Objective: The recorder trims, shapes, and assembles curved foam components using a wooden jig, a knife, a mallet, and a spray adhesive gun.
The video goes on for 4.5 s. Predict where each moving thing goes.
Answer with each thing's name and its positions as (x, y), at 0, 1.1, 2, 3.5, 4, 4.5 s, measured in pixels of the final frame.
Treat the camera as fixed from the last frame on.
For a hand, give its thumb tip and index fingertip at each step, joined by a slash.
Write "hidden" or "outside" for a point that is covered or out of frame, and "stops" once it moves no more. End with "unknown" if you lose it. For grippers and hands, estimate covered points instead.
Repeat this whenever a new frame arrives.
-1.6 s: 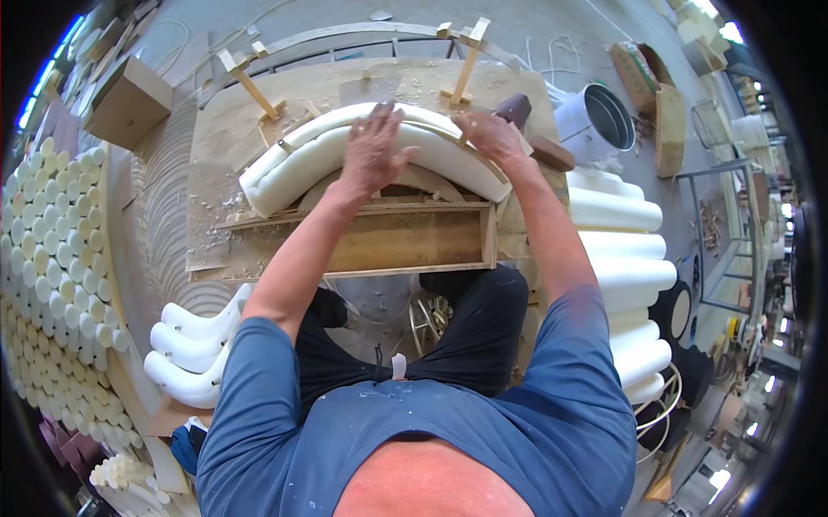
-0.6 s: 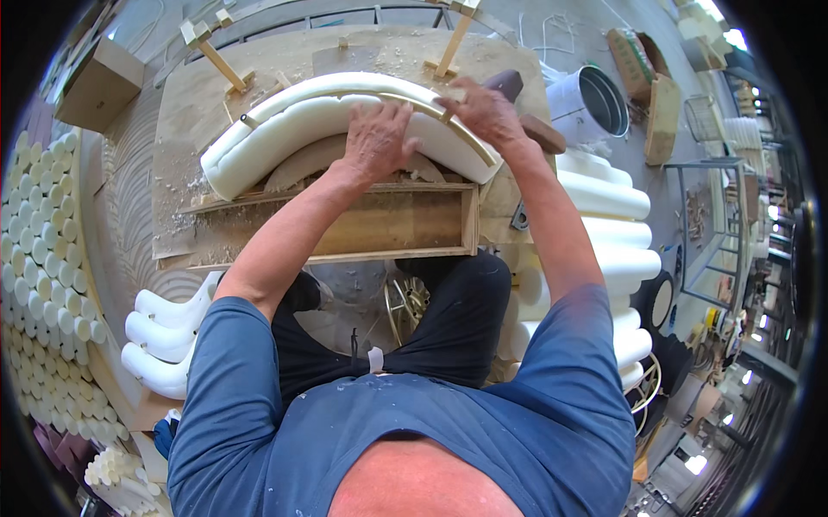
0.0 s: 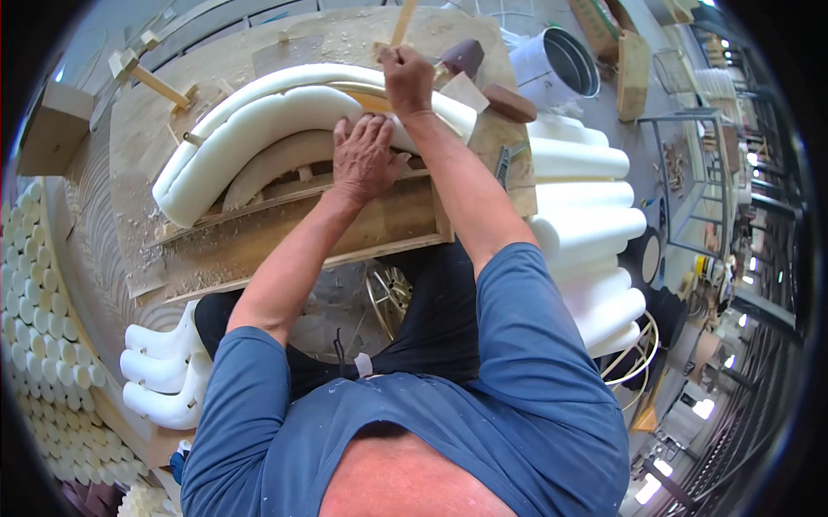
curved white foam tube with metal insert: (304, 101) (278, 116) (291, 123) (305, 108) (312, 106) (321, 106)
left hand: (400, 156)/(390, 117) (432, 168)/(434, 133) (449, 189)/(449, 146) (370, 80)/(349, 72) (369, 95)/(371, 70) (388, 99)/(382, 74)
right hand: (384, 47)/(386, 57) (405, 97)/(401, 85) (401, 96)/(409, 83) (388, 65)/(384, 78) (399, 70)/(397, 74) (414, 108)/(421, 86)

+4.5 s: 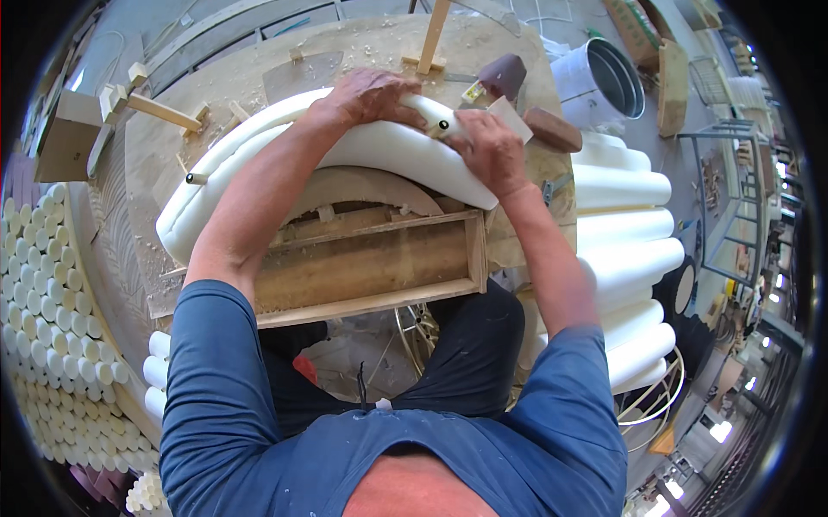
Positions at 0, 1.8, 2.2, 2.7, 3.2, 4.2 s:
curved white foam tube with metal insert: (347, 136) (334, 131) (319, 127) (302, 140) (302, 136) (291, 145)
left hand: (422, 128)/(415, 97) (303, 145)/(278, 103) (409, 142)/(404, 99) (287, 173)/(254, 150) (226, 200)/(189, 197) (210, 181)/(206, 179)
right hand: (451, 139)/(459, 113) (434, 166)/(461, 121) (423, 155)/(450, 115) (432, 149)/(455, 114) (440, 147)/(462, 112) (203, 162)/(210, 153)

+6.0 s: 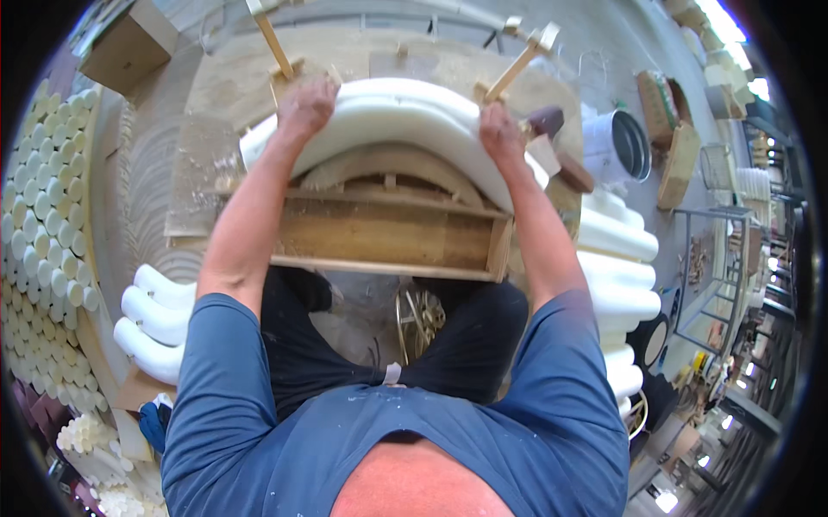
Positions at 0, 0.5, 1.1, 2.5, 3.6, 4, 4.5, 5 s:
curved white foam tube with metal insert: (395, 111) (403, 114) (412, 114) (410, 112) (420, 107) (415, 107) (402, 117) (416, 214)
left hand: (341, 93)/(333, 94) (314, 100)/(308, 79) (321, 147)/(298, 105) (499, 202)/(508, 195) (309, 131)/(289, 100) (291, 159)/(281, 109) (226, 244)/(208, 194) (291, 229)/(295, 209)
right hand: (487, 111)/(493, 114) (515, 139)/(535, 122) (493, 174)/(524, 146) (517, 182)/(528, 153) (494, 195)/(521, 153) (499, 186)/(524, 151) (554, 167)/(584, 134) (511, 289)/(521, 270)

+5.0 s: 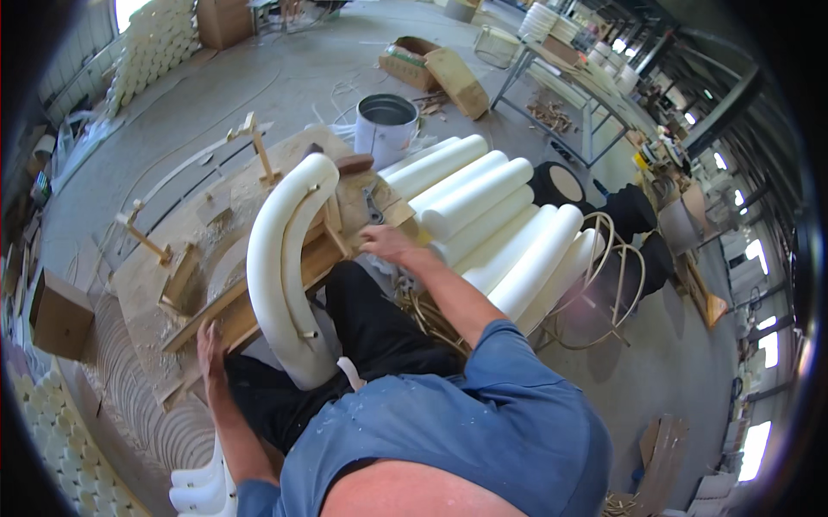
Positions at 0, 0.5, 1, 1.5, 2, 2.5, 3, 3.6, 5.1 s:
curved white foam tube with metal insert: (274, 265) (258, 265) (235, 300) (231, 312) (230, 306) (228, 306) (233, 305) (246, 301) (258, 332)
blue spray gun with glue bottle: hidden hidden hidden hidden hidden hidden hidden (395, 252) (309, 230)
left hand: (212, 325)/(211, 319) (253, 289)/(243, 284) (220, 343)/(225, 343) (223, 342)/(214, 336) (232, 354)/(222, 345) (233, 353)/(221, 345) (235, 355)/(223, 344) (241, 336)/(227, 329) (246, 349)/(226, 345)
right hand: (360, 248)/(359, 235) (420, 305)/(420, 305) (409, 269)/(408, 269) (369, 289)/(368, 289) (325, 299)/(323, 296) (345, 321)/(343, 319) (346, 299)/(343, 297) (383, 257)/(383, 254) (308, 228)/(305, 223)

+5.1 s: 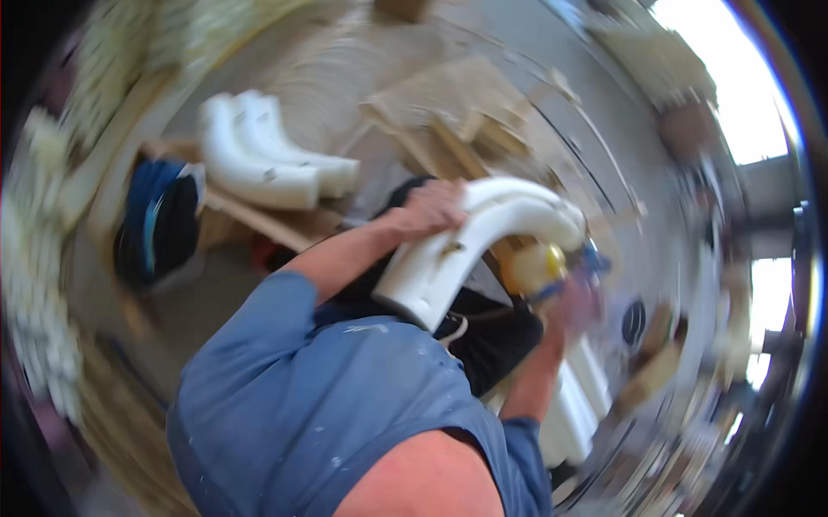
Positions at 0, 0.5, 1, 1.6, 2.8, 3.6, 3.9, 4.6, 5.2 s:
curved white foam tube with metal insert: (472, 226) (483, 217) (495, 204) (498, 205) (493, 211) (496, 206) stops
blue spray gun with glue bottle: (559, 269) (563, 279) (564, 285) (569, 296) (574, 277) (577, 275) (574, 273) (566, 273) (561, 269)
left hand: (456, 214)/(451, 189) (460, 209)/(464, 189) (559, 238)/(572, 235) (560, 254)/(578, 246) (552, 261)/(555, 264) (553, 256)/(559, 263) (547, 253)/(552, 257) (534, 242)/(542, 247) (531, 234)/(537, 241)
right hand: (562, 268)/(563, 263) (572, 277)/(573, 281) (567, 283)/(567, 284) (572, 297)/(569, 293) (582, 267)/(577, 274) (583, 267)/(579, 272) (582, 266)/(578, 272) (575, 265)/(571, 271) (572, 264)/(567, 270)

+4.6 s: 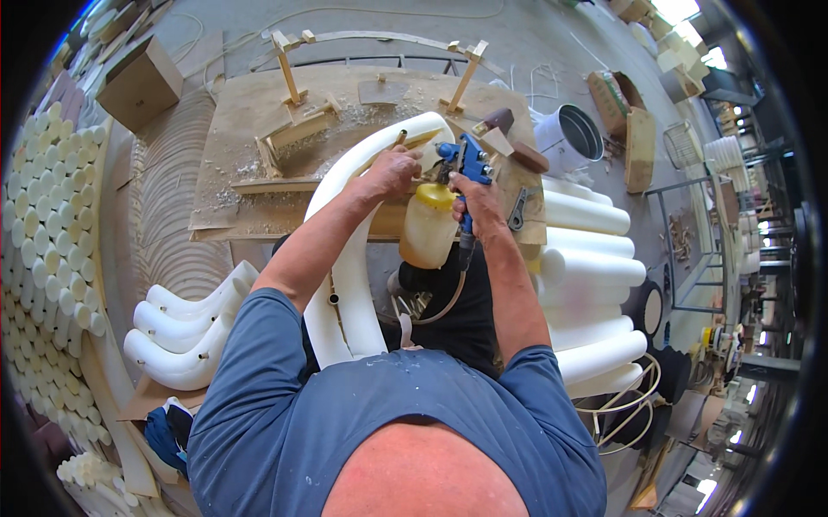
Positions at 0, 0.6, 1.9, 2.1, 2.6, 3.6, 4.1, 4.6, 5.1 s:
curved white foam tube with metal insert: (339, 191) (337, 193) (331, 202) (331, 202) (329, 204) (333, 207) (332, 211) (327, 207) (339, 200)
blue spray gun with glue bottle: (450, 189) (442, 191) (428, 202) (420, 205) (413, 212) (412, 212) (408, 222) (402, 218) (423, 226)
left hand: (404, 182)/(415, 178) (393, 182)/(404, 180) (374, 205)/(387, 198) (372, 205)/(386, 200) (370, 210)/(382, 202) (360, 227)/(371, 221) (358, 240)/(368, 230) (359, 236)/(368, 224) (328, 224)/(315, 197)
right hand: (451, 174)/(453, 181) (447, 177)/(449, 184) (424, 188)/(427, 193) (418, 193)/(422, 198) (413, 198)/(416, 203) (407, 202)/(411, 207) (402, 212)/(408, 217) (399, 213)/(402, 214) (418, 221)/(421, 216)

